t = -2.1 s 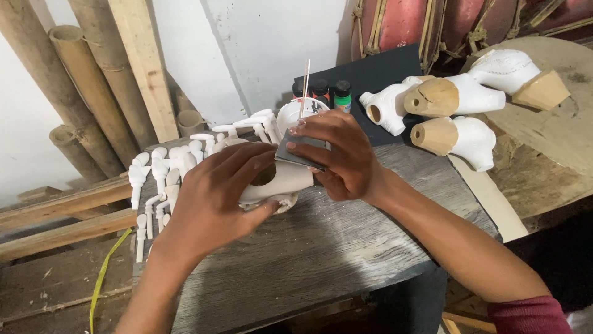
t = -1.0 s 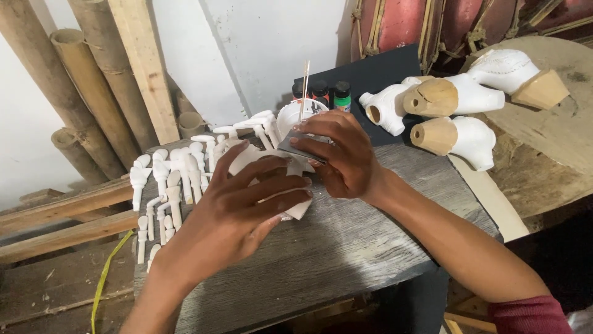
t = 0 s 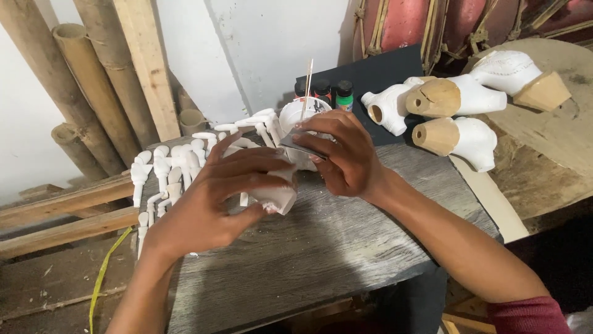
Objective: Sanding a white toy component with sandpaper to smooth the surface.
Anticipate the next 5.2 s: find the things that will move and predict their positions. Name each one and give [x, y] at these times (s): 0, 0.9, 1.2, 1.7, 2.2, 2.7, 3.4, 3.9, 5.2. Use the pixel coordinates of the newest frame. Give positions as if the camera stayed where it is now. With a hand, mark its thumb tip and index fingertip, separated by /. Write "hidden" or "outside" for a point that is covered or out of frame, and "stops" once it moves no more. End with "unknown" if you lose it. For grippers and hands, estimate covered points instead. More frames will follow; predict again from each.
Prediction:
white puppet torso with wooden base: [269, 186] [261, 170] [257, 177] [258, 174] [265, 171] stops
folded gray sandpaper: [302, 143] [294, 151] [287, 165] [292, 166] [310, 169] [308, 169] [317, 164] [323, 163] [314, 167]
left hand: [266, 206]/[286, 192] [263, 191]/[262, 147] [266, 187]/[269, 142] [265, 183]/[273, 147] [266, 182]/[274, 149] [263, 176]/[272, 145] [264, 175]/[276, 143] [266, 175]/[273, 145] [266, 180]/[273, 143]
right hand: [316, 158]/[296, 139] [308, 167]/[288, 144] [286, 201]/[271, 165] [281, 183]/[278, 152] [289, 195]/[299, 159] [292, 178]/[301, 155] [293, 170]/[325, 168] [296, 174]/[304, 158] [288, 175]/[302, 156]

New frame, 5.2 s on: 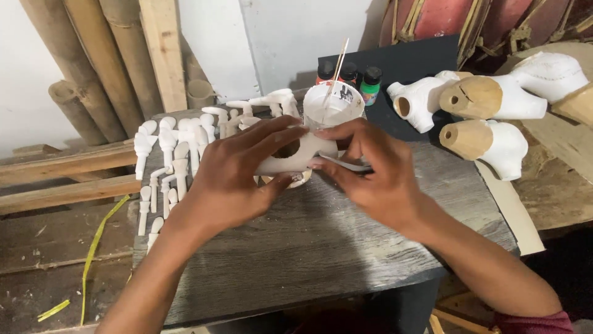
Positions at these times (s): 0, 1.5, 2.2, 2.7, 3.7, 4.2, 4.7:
folded gray sandpaper: [347, 164] [357, 154] [361, 151] [351, 148] [336, 174] [366, 158] [385, 137]
left hand: [292, 172]/[303, 132] [290, 174]/[305, 133] [291, 174]/[306, 131] [290, 176]/[306, 131] [291, 177]/[304, 136] [289, 177]/[303, 139] [304, 171]/[313, 144]
right hand: [316, 169]/[334, 150] [327, 157]/[357, 160] [330, 144]/[363, 140] [324, 147]/[334, 136] [306, 178]/[335, 162] [336, 163]/[366, 160] [361, 122]/[390, 135]

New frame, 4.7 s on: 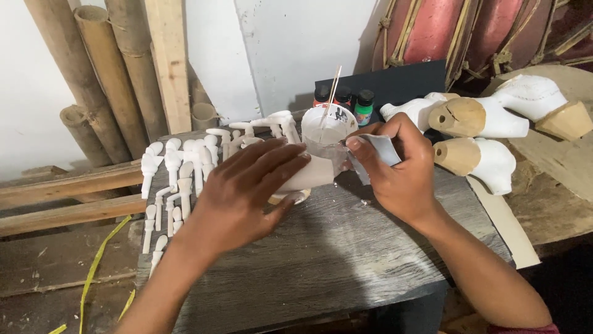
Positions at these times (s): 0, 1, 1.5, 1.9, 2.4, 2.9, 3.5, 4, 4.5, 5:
folded gray sandpaper: [373, 154] [369, 158] [368, 155] [365, 163] [351, 176] [338, 182] [344, 182] [352, 182] [351, 181] [345, 181]
left hand: [300, 186]/[308, 161] [318, 186]/[316, 163] [308, 183]/[314, 159] [280, 189]/[292, 147] [283, 191]/[291, 147] [283, 192]/[291, 146] [284, 189]/[294, 149] [285, 191]/[294, 145] stops
right hand: [351, 141]/[378, 153] [344, 151]/[359, 153] [345, 152]/[359, 146] [339, 166]/[346, 156] [319, 184]/[332, 171] [314, 196]/[350, 182] [316, 188]/[356, 186] [322, 191]/[341, 182] [323, 193]/[347, 185] [319, 194]/[335, 178]

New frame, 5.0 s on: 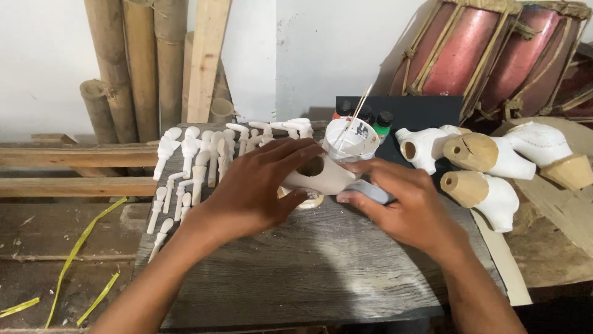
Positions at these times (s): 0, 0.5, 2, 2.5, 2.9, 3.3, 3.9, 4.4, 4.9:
white puppet torso with wooden base: [315, 177] [314, 175] [320, 179] [329, 181] [330, 182] [328, 184] [322, 186] [327, 182] [319, 177]
folded gray sandpaper: [369, 191] [361, 190] [375, 182] [397, 178] stops
left hand: [309, 195]/[324, 149] [309, 194]/[322, 149] [314, 195]/[328, 154] [335, 211]/[341, 161] [347, 193]/[348, 172] [350, 208]/[346, 189] [335, 216]/[327, 201] [327, 191]/[325, 120] [305, 186]/[303, 128]
right hand: [342, 199]/[358, 186] [334, 192]/[367, 194] [355, 173]/[375, 191] [379, 169]/[400, 194] [377, 170]/[409, 197] [378, 168]/[403, 196] [377, 167]/[398, 192] stops

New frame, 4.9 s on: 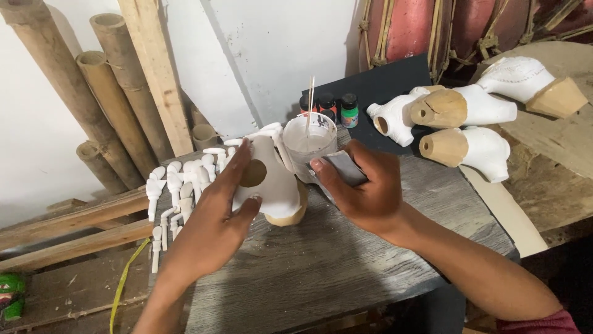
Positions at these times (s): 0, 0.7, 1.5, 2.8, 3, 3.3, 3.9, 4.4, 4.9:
white puppet torso with wooden base: [274, 186] [277, 193] [276, 193] [276, 202] stops
folded gray sandpaper: [340, 170] [328, 170] [345, 153] [296, 175] [292, 179] [296, 180] [289, 180] stops
left hand: [260, 198]/[248, 143] [254, 209]/[269, 162] [283, 216]/[265, 166] [269, 223]/[274, 167] [270, 223]/[276, 167] [273, 227]/[277, 168] [271, 227]/[276, 164] stops
right hand: [317, 165]/[346, 181] [306, 170]/[310, 160] [338, 150]/[342, 139] [308, 184]/[292, 196] [303, 191]/[292, 199] [322, 177]/[297, 198] [311, 183]/[294, 194] [319, 173]/[295, 183] [315, 175]/[292, 187]

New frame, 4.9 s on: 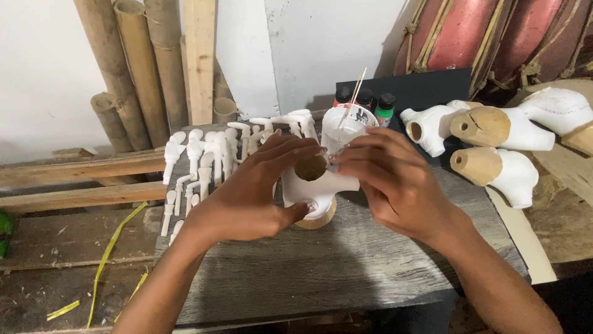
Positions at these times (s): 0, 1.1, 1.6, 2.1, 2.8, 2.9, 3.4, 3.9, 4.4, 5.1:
folded gray sandpaper: [337, 162] [338, 168] [340, 161] [339, 169] [358, 154] [359, 150] [370, 145] [352, 179] [342, 201] [344, 179]
left hand: [310, 212]/[320, 147] [312, 214]/[321, 147] [313, 216]/[322, 150] [314, 216]/[322, 149] [312, 216]/[323, 149] [313, 218]/[327, 154] [309, 213]/[333, 172] [303, 211]/[318, 161] [309, 210]/[317, 147] [308, 212]/[317, 147]
right hand: [362, 166]/[338, 174] [367, 171]/[339, 180] [369, 163]/[343, 170] [370, 172]/[343, 184] [382, 151]/[359, 152] [384, 147]/[362, 143] [384, 144]/[370, 140] [362, 183]/[346, 176] [356, 190]/[334, 190] [369, 179]/[340, 177]

